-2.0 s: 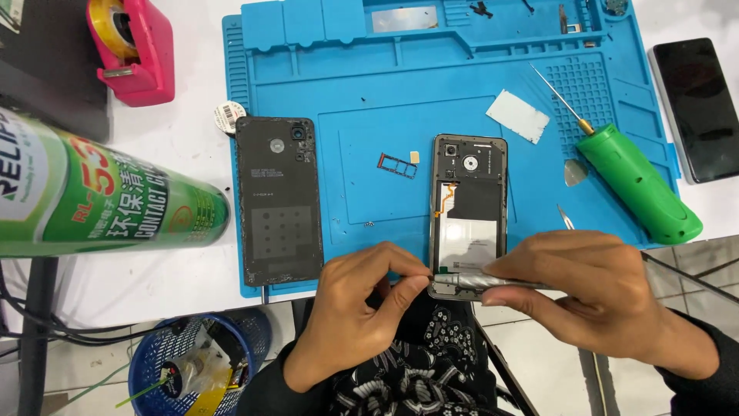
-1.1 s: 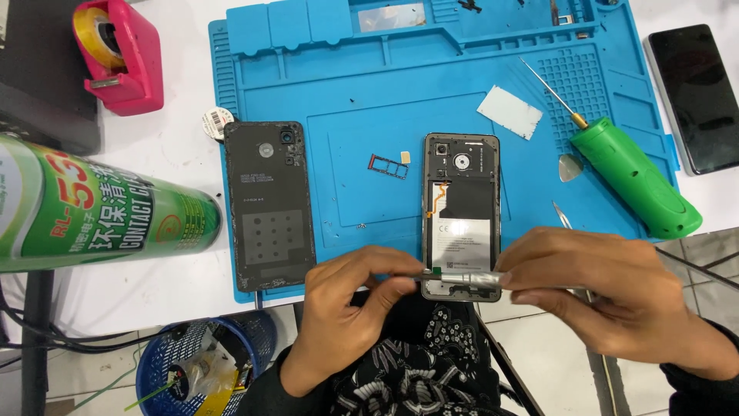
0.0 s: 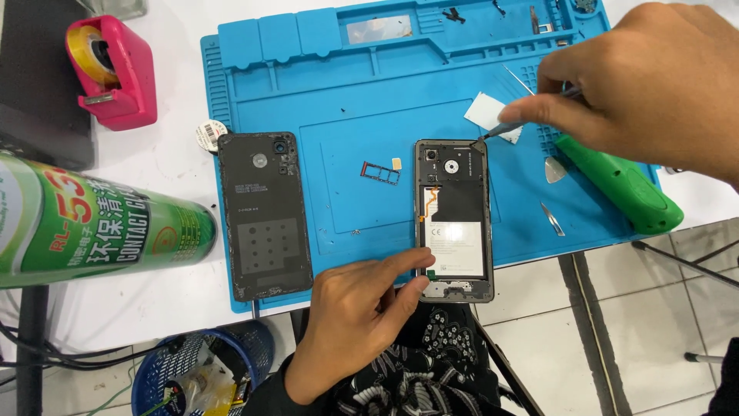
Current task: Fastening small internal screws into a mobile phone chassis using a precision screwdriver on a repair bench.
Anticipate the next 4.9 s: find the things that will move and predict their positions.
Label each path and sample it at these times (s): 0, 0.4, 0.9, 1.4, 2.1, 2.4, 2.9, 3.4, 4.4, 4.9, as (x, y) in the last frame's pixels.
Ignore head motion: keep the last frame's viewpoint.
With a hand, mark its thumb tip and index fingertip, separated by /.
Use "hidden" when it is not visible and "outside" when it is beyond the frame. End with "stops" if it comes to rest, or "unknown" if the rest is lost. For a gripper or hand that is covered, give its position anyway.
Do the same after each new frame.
silver precision screwdriver: (533, 112) (534, 109) (534, 105) (538, 99) (533, 102) (535, 103) (541, 104) (544, 113) (542, 129) (544, 145)
right hand: (514, 117)/(575, 106) (502, 156)/(543, 101) (520, 108)/(581, 102) (517, 151)/(500, 63) (536, 121)/(534, 106) (516, 152)/(502, 83) (509, 124)/(567, 112) (512, 149)/(540, 101) (548, 153)/(526, 128) (557, 166)/(533, 145)

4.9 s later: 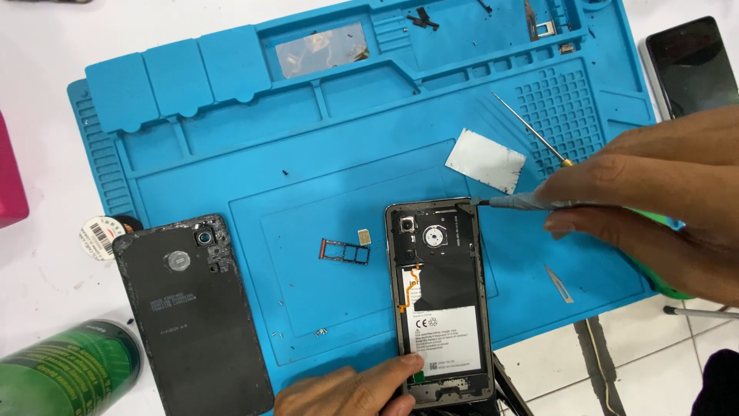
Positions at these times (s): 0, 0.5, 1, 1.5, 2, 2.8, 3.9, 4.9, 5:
silver precision screwdriver: (548, 202) (552, 208) (553, 201) (566, 205) (571, 213) (524, 229) (521, 226) (644, 244) (673, 234)
left hand: (410, 386)/(416, 353) (410, 386)/(416, 355) (408, 384)/(415, 353) (412, 386)/(418, 356) (412, 386)/(417, 357) (411, 392)/(415, 361) (410, 393)/(415, 362) (437, 236)/(452, 221) (437, 210)/(440, 210)
right hand: (567, 233)/(535, 199) (525, 246)/(544, 193) (552, 233)/(518, 205) (561, 245)/(529, 183) (575, 218)/(556, 191) (534, 247)/(530, 222) (534, 242)/(532, 225) (646, 264)/(663, 252) (678, 258)/(694, 226)

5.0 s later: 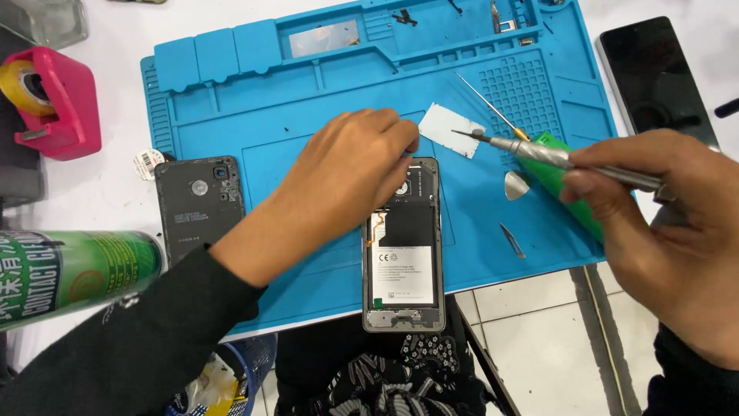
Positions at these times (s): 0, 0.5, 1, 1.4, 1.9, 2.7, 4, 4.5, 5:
silver precision screwdriver: (566, 159) (528, 156) (509, 165) (491, 160) (487, 157) (469, 139) stops
left hand: (400, 157)/(400, 154) (425, 168)/(382, 151) (412, 165)/(386, 146) (411, 164)/(386, 148) (414, 168)/(390, 139) (413, 167)/(386, 152) (414, 164)/(387, 139) (413, 165)/(386, 141) (414, 166)/(385, 145)
right hand: (570, 179)/(581, 152) (535, 167)/(540, 147) (521, 171)/(522, 166) (497, 158)/(501, 168) (483, 160)/(490, 161) (456, 151)/(460, 139) (455, 159)/(447, 129) (448, 157)/(462, 127) (445, 161)/(455, 122)

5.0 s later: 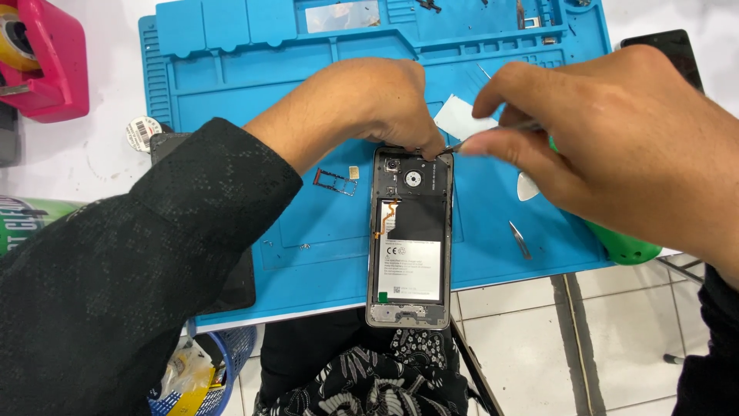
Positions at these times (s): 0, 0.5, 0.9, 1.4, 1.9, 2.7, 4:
right hand: (476, 151)/(489, 112) (490, 141)/(493, 137) (487, 147)/(492, 130) (483, 148)/(500, 127) (486, 143)/(502, 121) (487, 174)/(485, 115) (509, 139)/(511, 128)

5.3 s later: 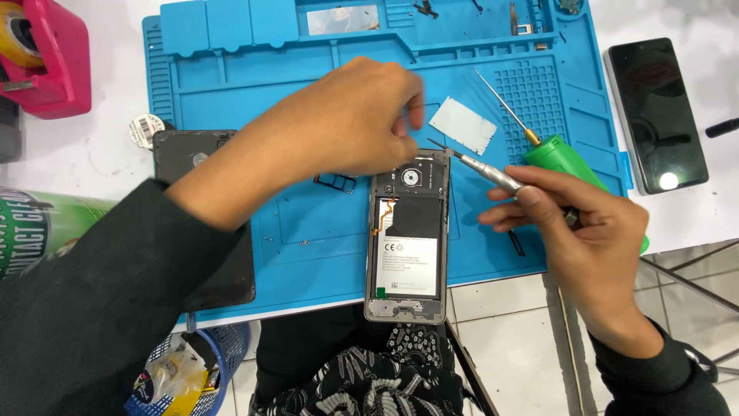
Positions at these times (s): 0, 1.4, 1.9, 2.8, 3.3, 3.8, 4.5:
silver precision screwdriver: (508, 183) (517, 209) (546, 191) (456, 149) (439, 140) (435, 141) (456, 152)
left hand: (403, 146)/(409, 136) (401, 166)/(394, 181) (381, 226)/(356, 124) (413, 310)/(406, 260) stops
right hand: (520, 188)/(506, 171) (539, 213)/(519, 192) (584, 206)/(577, 175) (467, 167)/(457, 154) (438, 157)/(443, 144) (426, 161)/(439, 145) (437, 170)/(502, 151)

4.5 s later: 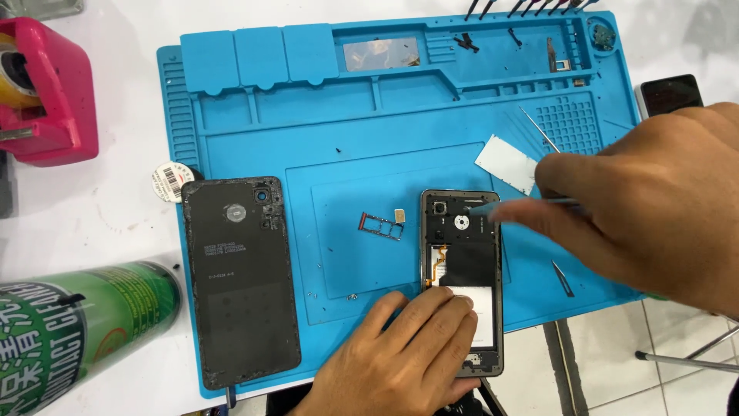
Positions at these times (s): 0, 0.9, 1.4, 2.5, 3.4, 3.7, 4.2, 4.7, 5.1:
silver precision screwdriver: (525, 206) (525, 233) (397, 304) (354, 313) (587, 277) (580, 282) (562, 304) (589, 304) (588, 321)
open phone chassis with exposed battery: (462, 282) (454, 289) (447, 312) (451, 296) (457, 230) (468, 241) stops
left hand: (489, 375)/(469, 319) outside/(453, 399) outside (458, 393)/(432, 402) (480, 329)/(447, 321) (486, 327)/(478, 287) (478, 328)/(464, 323) (468, 316)/(464, 302) (466, 324)/(462, 314)
right hand: (507, 226)/(574, 205) (533, 267)/(514, 227) (435, 300)/(402, 310) (408, 313)/(363, 323) (602, 289)/(610, 274) (599, 290)/(607, 277) (577, 311)/(579, 304) (607, 311)/(610, 299) (623, 328)/(591, 303)

